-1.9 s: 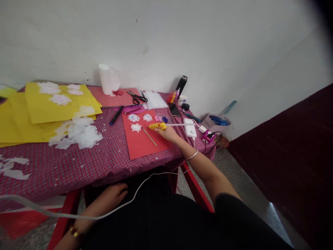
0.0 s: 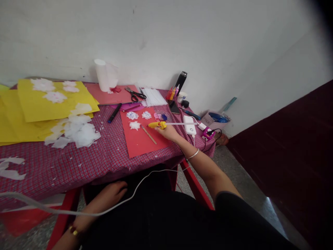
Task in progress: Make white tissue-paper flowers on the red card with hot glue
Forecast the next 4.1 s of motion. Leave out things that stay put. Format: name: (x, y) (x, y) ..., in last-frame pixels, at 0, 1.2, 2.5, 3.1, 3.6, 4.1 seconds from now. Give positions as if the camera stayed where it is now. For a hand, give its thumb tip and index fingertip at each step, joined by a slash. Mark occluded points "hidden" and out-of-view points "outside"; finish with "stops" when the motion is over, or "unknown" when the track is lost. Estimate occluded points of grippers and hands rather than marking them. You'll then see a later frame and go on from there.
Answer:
yellow hot glue gun: (160, 125) (164, 126) (163, 124) (163, 125) (185, 104) (196, 116)
right hand: (155, 129)/(155, 127) (159, 130)/(160, 131) (158, 127)/(158, 127) (159, 128)/(157, 128) (181, 109)/(179, 114) (195, 121)/(197, 118)

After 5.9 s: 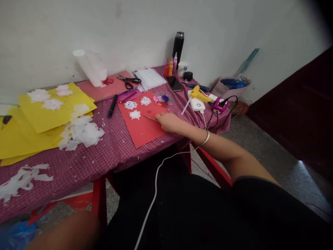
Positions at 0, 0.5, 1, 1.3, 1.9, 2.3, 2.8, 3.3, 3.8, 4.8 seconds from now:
wooden craft stick: (153, 119) (162, 119) (150, 91) (143, 93) (143, 93) (146, 93) (147, 99) (148, 99) (154, 88) (157, 92)
small white tissue piece: hidden hidden hidden hidden hidden hidden (83, 120) (89, 112) (118, 105) (144, 101)
right hand: (161, 122)/(157, 121) (166, 124)/(160, 125) (150, 88)/(146, 93) (145, 91)/(142, 96) (144, 96)/(141, 101) (144, 94)/(141, 101) (143, 101)/(141, 107) (143, 101)/(141, 105) (149, 88)/(145, 93) (158, 94)/(155, 98)

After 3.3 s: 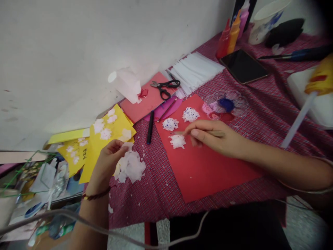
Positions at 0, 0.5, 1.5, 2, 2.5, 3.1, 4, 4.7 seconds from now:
wooden craft stick: (200, 133) (212, 120) (219, 121) (220, 122) (214, 106) (217, 107) (210, 108) (202, 111)
small white tissue piece: (128, 146) (154, 139) (189, 123) (190, 124) (176, 113) (187, 118) (195, 127) (194, 129)
left hand: (129, 147)/(125, 148) (158, 140)/(155, 140) (191, 122)/(186, 122) (191, 124)/(188, 123) (173, 113)/(165, 108) (187, 119)/(186, 116) (184, 124)/(185, 125) (185, 128)/(186, 132)
right hand: (190, 132)/(186, 139) (203, 118)/(194, 123) (221, 121)/(213, 125) (218, 123)/(211, 126) (217, 104)/(207, 109) (217, 96)/(203, 107) (202, 109)/(206, 114) (196, 116)/(199, 121)

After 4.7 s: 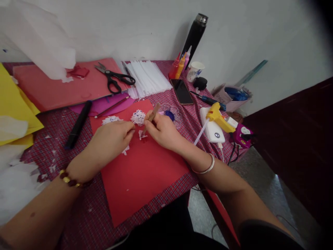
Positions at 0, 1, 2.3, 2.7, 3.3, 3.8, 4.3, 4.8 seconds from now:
wooden craft stick: (152, 117) (162, 122) (160, 127) (161, 129) (151, 136) (153, 135) (152, 138) (151, 138)
small white tissue piece: hidden hidden (113, 141) (126, 168) (126, 168) (127, 168) (117, 150) (117, 150)
small white tissue piece: hidden hidden hidden (111, 159) (114, 163) (118, 183) stops
left hand: (131, 131)/(132, 136) (2, 183)/(6, 188) (115, 142)/(110, 134) (117, 152)/(113, 141) (116, 155)/(116, 147) (126, 169)/(128, 171) (120, 155)/(117, 155) (118, 152)/(116, 158)
right hand: (146, 120)/(148, 126) (148, 125)/(150, 130) (152, 129)/(144, 132) (150, 130)/(150, 139) (142, 140)/(137, 144) (142, 138)/(139, 144) (142, 141)/(138, 144) (142, 142)/(137, 142)

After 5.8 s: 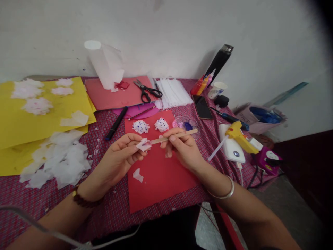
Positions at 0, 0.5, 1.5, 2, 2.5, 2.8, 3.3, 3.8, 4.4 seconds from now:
wooden craft stick: (172, 137) (173, 137) (172, 141) (191, 122) (191, 119) (184, 122) (178, 126) stops
small white tissue piece: (143, 144) (145, 143) (144, 145) (175, 124) (164, 139) (164, 138) (165, 139) (162, 138) (162, 138)
left hand: (142, 146)/(141, 141) (145, 147)/(141, 146) (143, 146)/(138, 140) (172, 125)/(170, 122) (164, 142)/(165, 143) (161, 139)/(160, 141) (160, 140)/(159, 142) (159, 134)/(159, 136) (142, 163)/(142, 162)
right hand: (169, 136)/(164, 137) (170, 137)/(164, 137) (166, 140)/(159, 143) (188, 115)/(185, 122) (182, 118)/(182, 125) (176, 123)/(177, 128) (171, 128)/(172, 133) (168, 129)/(168, 133) (169, 129)/(169, 136)

